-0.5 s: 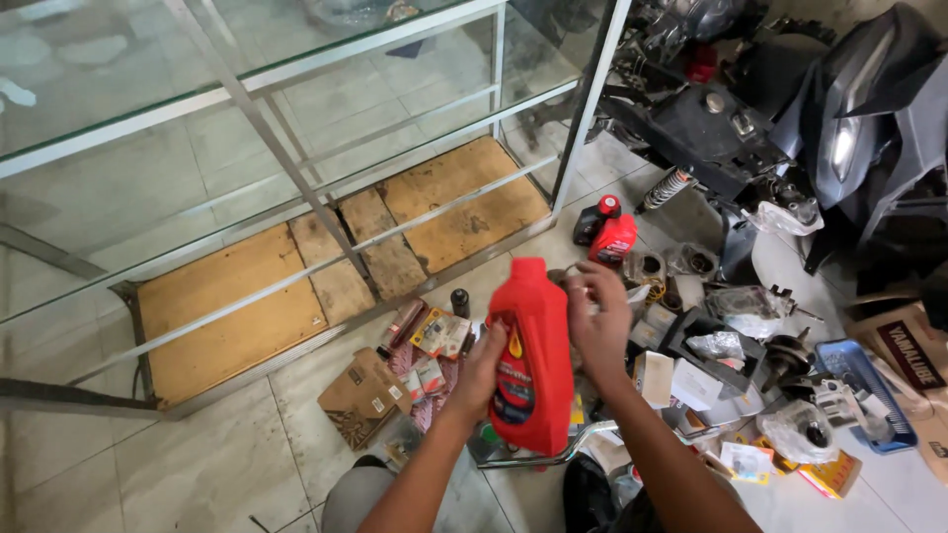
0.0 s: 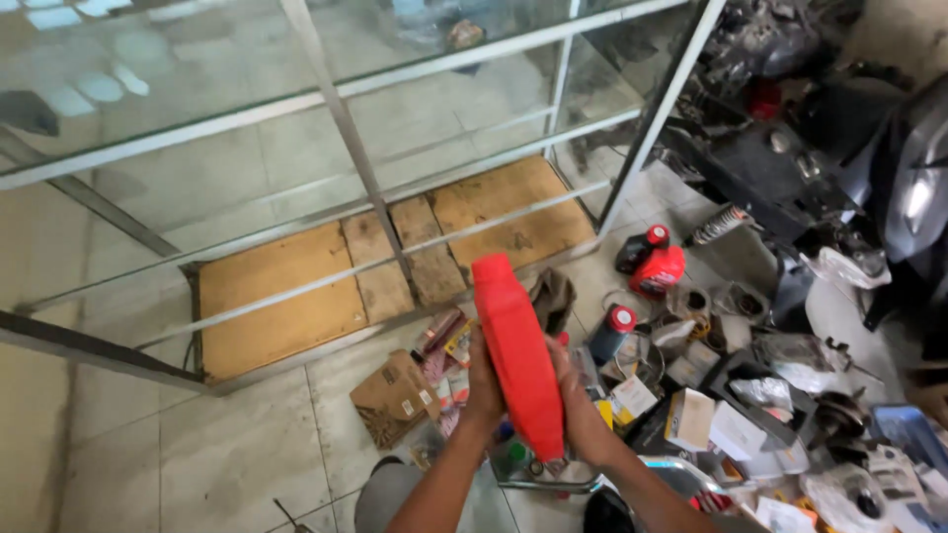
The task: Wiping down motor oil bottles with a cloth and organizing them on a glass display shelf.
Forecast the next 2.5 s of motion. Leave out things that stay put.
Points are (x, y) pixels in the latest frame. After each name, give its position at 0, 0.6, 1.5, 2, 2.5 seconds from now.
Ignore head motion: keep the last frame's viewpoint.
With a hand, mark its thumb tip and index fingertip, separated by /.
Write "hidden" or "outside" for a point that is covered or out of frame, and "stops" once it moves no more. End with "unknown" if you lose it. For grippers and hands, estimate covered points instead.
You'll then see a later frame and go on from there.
red motor oil bottle: (518, 358) outside outside outside outside
dark brown cloth: (551, 301) (484, 80) (409, 123) (410, 175) (500, 253)
left hand: (491, 338)/(500, 320) outside (432, 9)/(426, 24) (417, 95)/(419, 108) (495, 232)/(481, 185)
right hand: (563, 374)/(534, 335) outside outside outside (504, 166)/(510, 111)

